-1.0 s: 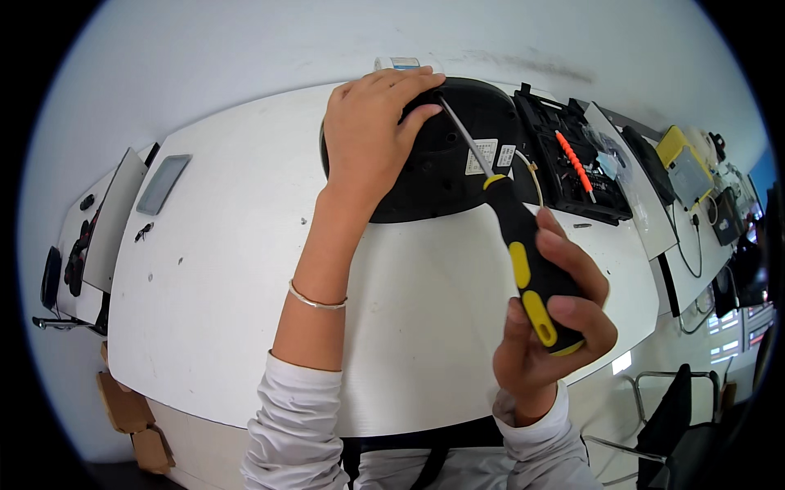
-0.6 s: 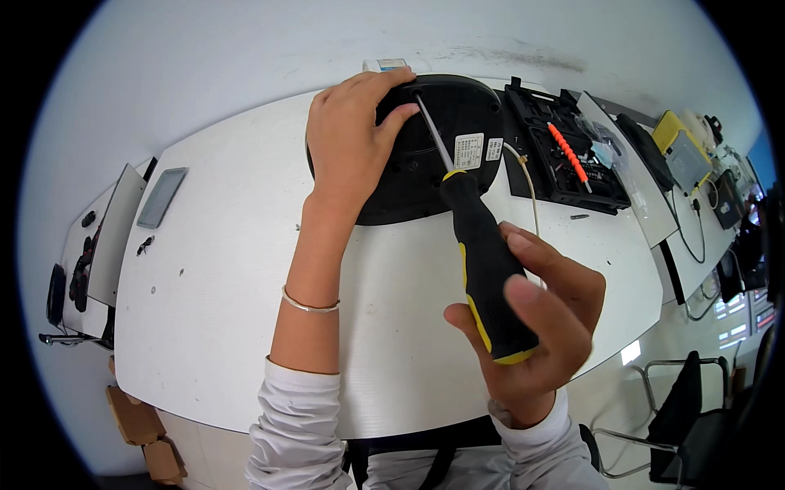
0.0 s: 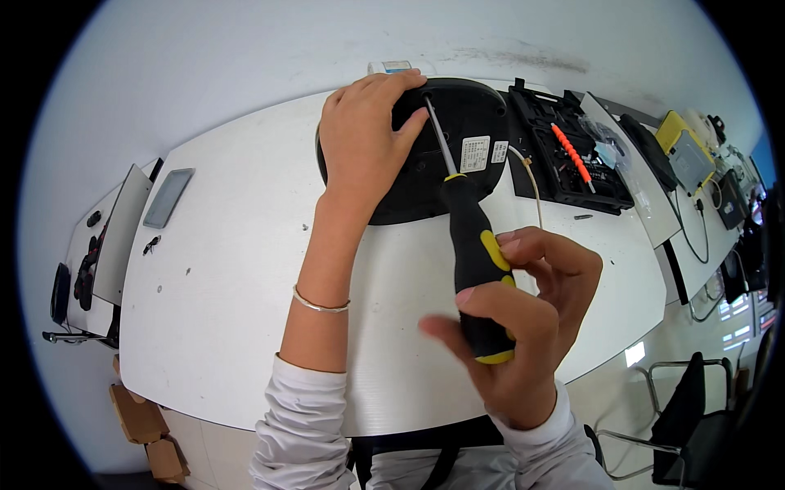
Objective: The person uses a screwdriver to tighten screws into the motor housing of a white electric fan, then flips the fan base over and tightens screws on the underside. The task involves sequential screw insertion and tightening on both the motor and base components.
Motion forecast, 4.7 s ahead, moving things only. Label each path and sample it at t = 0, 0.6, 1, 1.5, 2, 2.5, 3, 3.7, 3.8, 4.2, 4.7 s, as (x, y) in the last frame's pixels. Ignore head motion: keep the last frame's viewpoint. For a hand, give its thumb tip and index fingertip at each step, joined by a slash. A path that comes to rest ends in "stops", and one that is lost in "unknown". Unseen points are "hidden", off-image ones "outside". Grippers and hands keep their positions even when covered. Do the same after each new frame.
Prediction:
black and yellow screwdriver: (467, 220) (461, 220) (459, 218) (467, 218) (479, 219) (469, 225) (483, 213) (499, 213) (490, 217) (505, 210) (521, 203)
left hand: (417, 108)/(416, 83) (415, 110)/(415, 85) (423, 106)/(416, 84) (425, 108)/(415, 84) (424, 110)/(416, 83) (442, 134)/(473, 109) (454, 251)/(528, 191) (459, 246)/(499, 219) (468, 248)/(500, 222) (491, 239)/(506, 222) (524, 219)/(519, 212)
right hand: (425, 318)/(456, 289) (425, 332)/(430, 310) (418, 345)/(414, 312) (432, 330)/(414, 312) (440, 320)/(412, 311) (447, 324)/(410, 324) (455, 331)/(494, 306) (482, 337)/(520, 304) (475, 337)/(485, 316) (488, 325)/(528, 286) (509, 317)/(534, 280)

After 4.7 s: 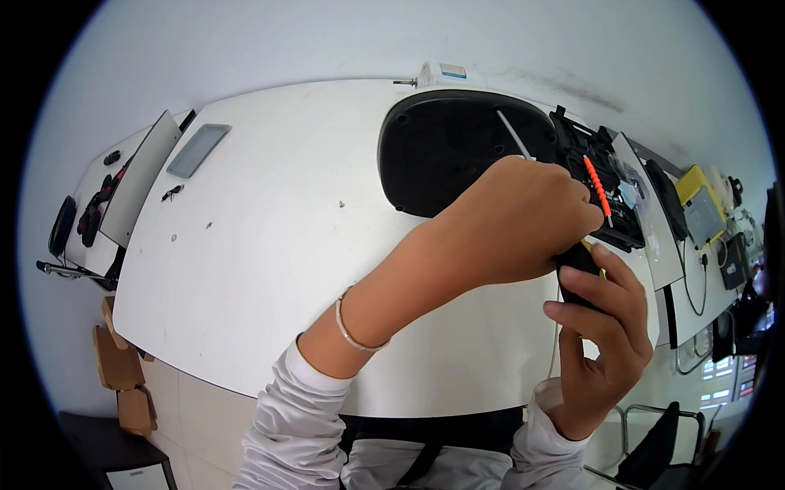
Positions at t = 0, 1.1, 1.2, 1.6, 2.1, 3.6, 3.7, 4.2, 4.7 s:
black and yellow screwdriver: (564, 220) (568, 215) (568, 215) (571, 213) (570, 213) (559, 217) (560, 217) (564, 225) (581, 245)
small metal screw: hidden hidden hidden hidden hidden hidden hidden (493, 114) (472, 124)
left hand: (560, 235)/(559, 228) (571, 233)/(570, 227) (572, 232)/(571, 227) (560, 225)/(571, 225) (575, 226)/(571, 217) (562, 238)/(552, 222) (555, 236)/(553, 223) (547, 239)/(559, 228) (447, 131)/(468, 109)
right hand: (536, 317)/(571, 285) (564, 325)/(569, 277) (554, 319)/(602, 258) (571, 320)/(578, 283) (558, 320)/(596, 269) (542, 317)/(558, 308) (531, 315)/(570, 293) (548, 306)/(592, 285) (605, 368)/(652, 323)

